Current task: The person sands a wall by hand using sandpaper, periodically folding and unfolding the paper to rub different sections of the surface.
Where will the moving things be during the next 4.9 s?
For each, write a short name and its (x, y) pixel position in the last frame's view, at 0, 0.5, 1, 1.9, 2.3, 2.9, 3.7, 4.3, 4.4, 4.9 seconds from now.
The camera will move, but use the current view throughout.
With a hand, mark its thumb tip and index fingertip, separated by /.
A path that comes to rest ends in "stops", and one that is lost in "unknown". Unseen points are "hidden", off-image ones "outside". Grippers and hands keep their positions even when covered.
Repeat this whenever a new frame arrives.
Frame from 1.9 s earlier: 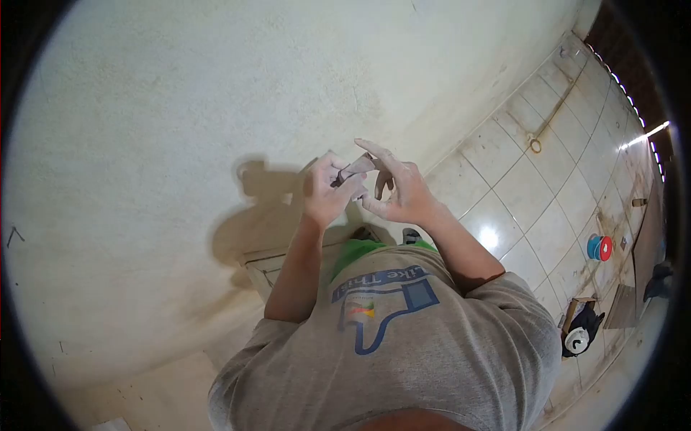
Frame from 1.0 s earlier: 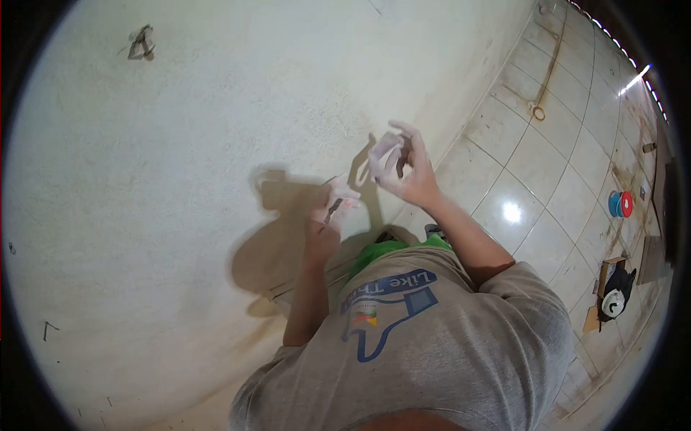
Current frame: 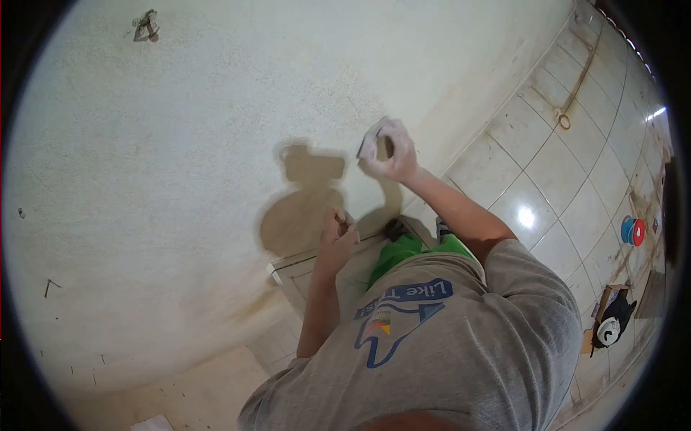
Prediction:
piece of sandpaper: (371, 140) (393, 113) (402, 102) (371, 134) (373, 130) (405, 121) (381, 197) (380, 214) (378, 212) (375, 199)
left hand: (351, 232)/(345, 217) (314, 216)/(312, 218) (285, 204)/(286, 216) (290, 207)/(290, 212) (290, 204)/(292, 209) (291, 202)/(294, 211) (353, 199)/(360, 205) (381, 215)/(380, 214) stops
right hand: (367, 152)/(378, 132) (396, 116)/(405, 107) (399, 107)/(405, 96) (372, 145)/(374, 133) (377, 132)/(383, 128) (412, 123)/(413, 124) (389, 197)/(408, 189) (383, 237)/(382, 198) (378, 236)/(380, 198) (388, 214)/(392, 193)

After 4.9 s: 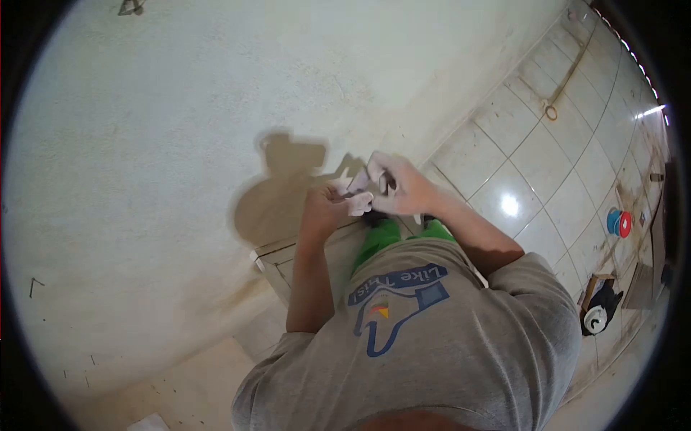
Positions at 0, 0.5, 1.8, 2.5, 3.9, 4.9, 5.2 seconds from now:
piece of sandpaper: (361, 180) (388, 97) (374, 90) (336, 106) (366, 79) (299, 113) (368, 51)
left hand: (365, 196)/(364, 191) (326, 179)/(328, 182) (287, 199)/(296, 193) (263, 223)/(278, 213) (286, 213)/(292, 214) (276, 217)/(284, 218) (263, 230)/(270, 230)
right hand: (375, 195)/(379, 174) (379, 109)/(404, 96) (362, 101)/(387, 93) (331, 105)/(361, 97) (358, 84)/(377, 91) (294, 120)/(317, 121) (357, 60)/(377, 64)

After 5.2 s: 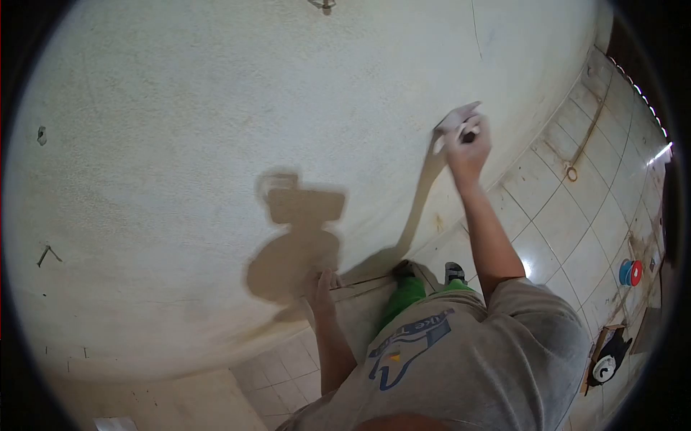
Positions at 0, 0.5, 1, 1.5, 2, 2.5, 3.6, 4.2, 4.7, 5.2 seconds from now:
piece of sandpaper: (455, 119) (470, 109) (378, 135) (464, 71) (466, 84) (465, 136) (459, 149) (435, 161) (410, 169) (445, 141)
left hand: (324, 269)/(331, 270) (350, 268)/(354, 258) (339, 259)/(344, 247) (309, 270)/(323, 263) (326, 264)/(339, 260) (348, 244)/(357, 257) (354, 238)/(359, 247) (371, 233)/(375, 245) (378, 221)/(380, 232) (353, 230)/(354, 240)
right hand: (445, 124)/(461, 131) (456, 110)/(472, 120) (387, 146)/(416, 144) (450, 79)/(465, 85) (456, 89)/(463, 92) (470, 139)/(471, 142) (459, 150)/(461, 149) (433, 163)/(436, 169) (407, 178)/(410, 172) (440, 147)/(442, 145)

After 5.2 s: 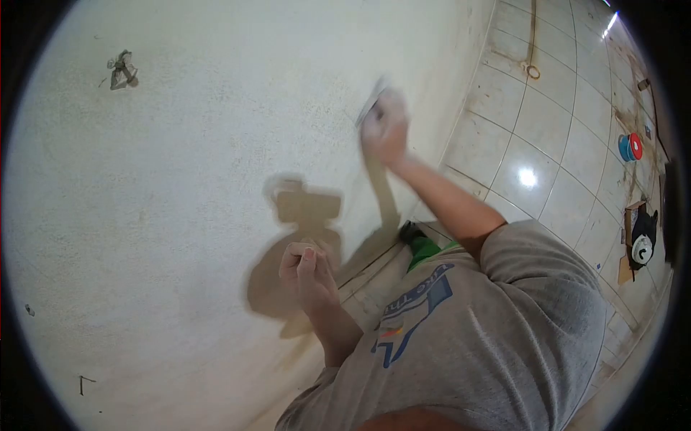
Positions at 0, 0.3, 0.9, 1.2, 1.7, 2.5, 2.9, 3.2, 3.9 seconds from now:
piece of sandpaper: (373, 103) (388, 96) (398, 103) (377, 135) (374, 130) (308, 187) (289, 199) (370, 57) (299, 191)
left hand: (306, 247)/(312, 255) (297, 259)/(305, 266) (309, 265)/(318, 276) (323, 276)/(333, 285) (308, 291)/(335, 294) (270, 295)/(314, 301) (286, 272)/(320, 285) (274, 266)/(296, 279) (290, 253)/(304, 271)
right hand: (369, 112)/(371, 108) (389, 105)/(390, 101) (394, 117)/(395, 116) (383, 140)/(385, 136) (381, 130)/(383, 128) (326, 186)/(330, 188) (303, 213)/(307, 214) (365, 66)/(368, 74) (318, 184)/(330, 185)

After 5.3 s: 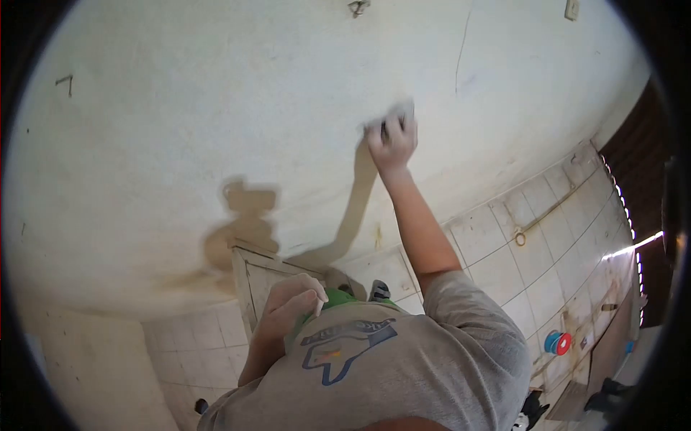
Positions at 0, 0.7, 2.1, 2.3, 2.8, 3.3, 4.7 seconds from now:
piece of sandpaper: (395, 116) (351, 354) (472, 310) (475, 310) (405, 234) (202, 157) outside
left hand: (312, 291)/(320, 300) (336, 364)/(333, 346) (461, 324)/(449, 328) (463, 330)/(453, 310) (408, 244)/(410, 226) (213, 176)/(197, 149) outside
right hand: (376, 123)/(383, 121) (360, 354)/(352, 355) (485, 312)/(483, 305) (486, 308)/(487, 305) (421, 231)/(415, 221) (419, 90)/(414, 82) (426, 92)/(422, 93)

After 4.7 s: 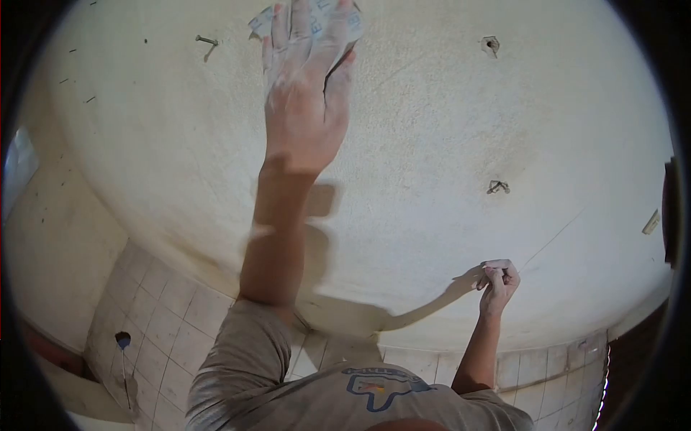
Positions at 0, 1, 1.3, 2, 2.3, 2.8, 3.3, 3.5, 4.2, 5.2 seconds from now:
piece of sandpaper: (307, 24) (292, 173) (291, 50) (326, 315) (390, 334) (427, 345) (428, 346) (438, 349) (361, 327) (294, 46)
left hand: (345, 61)/(350, 6) (323, 189)/(292, 158) (323, 84)/(294, 38) (329, 327)/(328, 317) (376, 346)/(381, 333) (422, 360)/(425, 340) (424, 358)/(422, 340) (428, 355)/(427, 338) (356, 336)/(358, 325) (258, 321)/(268, 320)
right hand: (492, 267)/(489, 266) (442, 323)/(439, 324) (414, 311)/(410, 314) (386, 340)/(384, 330) (397, 343)/(391, 331) (428, 345)/(414, 334) (434, 346)/(422, 328) (448, 353)/(437, 339) (404, 341)/(374, 327) (287, 97)/(256, 44)

